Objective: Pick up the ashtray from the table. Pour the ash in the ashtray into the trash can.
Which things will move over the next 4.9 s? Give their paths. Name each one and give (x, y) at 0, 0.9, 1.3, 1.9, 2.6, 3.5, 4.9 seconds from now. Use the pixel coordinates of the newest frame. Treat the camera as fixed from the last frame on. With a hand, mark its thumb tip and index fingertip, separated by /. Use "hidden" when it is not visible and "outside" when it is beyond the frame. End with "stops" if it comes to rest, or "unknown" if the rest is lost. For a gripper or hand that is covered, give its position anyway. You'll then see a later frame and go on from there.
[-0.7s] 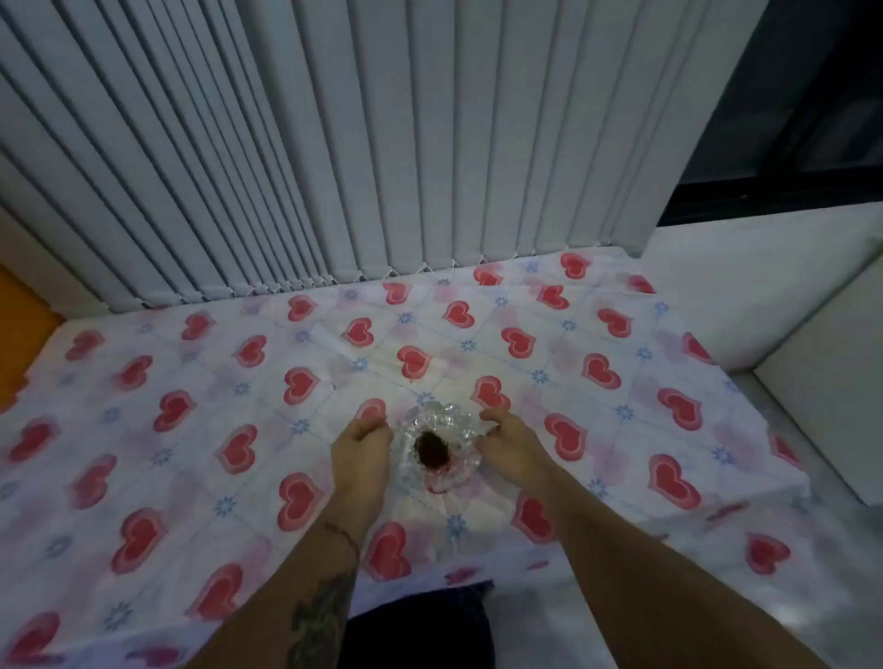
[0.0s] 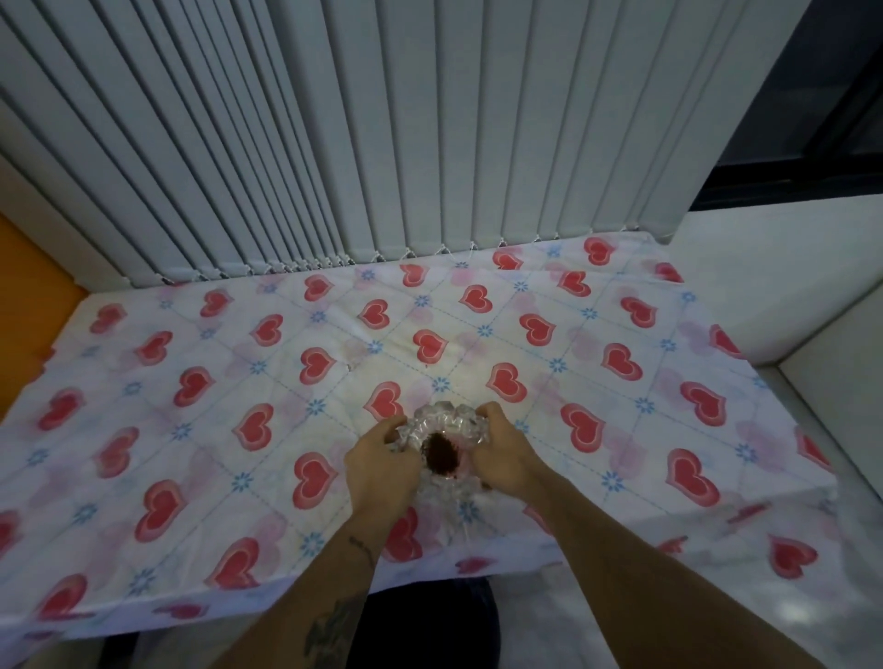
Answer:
clear glass ashtray: (443, 448) outside outside outside (401, 634) (396, 632) (398, 646)
left hand: (405, 446)/(404, 411) outside outside (349, 640)/(346, 613) (354, 646)/(342, 595) (378, 617)/(362, 575) (374, 632)/(389, 607)
right hand: (457, 443)/(471, 417) outside outside outside/(408, 643) (413, 645)/(411, 610) (417, 642)/(400, 605) (404, 656)/(413, 616)

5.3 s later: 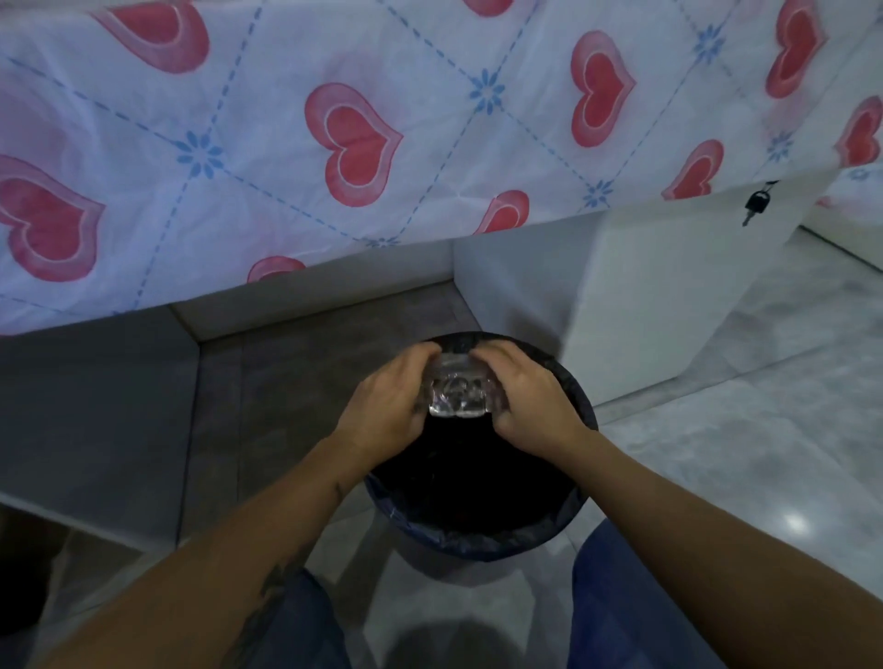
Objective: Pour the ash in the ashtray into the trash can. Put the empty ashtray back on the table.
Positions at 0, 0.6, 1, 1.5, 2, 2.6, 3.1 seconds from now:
clear glass ashtray: (459, 386) (458, 409) (467, 409) (472, 394) (481, 106) outside outside
left hand: (420, 402)/(439, 353) (424, 387)/(432, 363) (430, 404)/(440, 364) (433, 379)/(446, 342) (382, 41)/(416, 52) outside outside
right hand: (492, 398)/(473, 354) (495, 396)/(475, 351) (508, 393)/(478, 359) (511, 369)/(484, 346) (584, 66)/(533, 61) outside outside

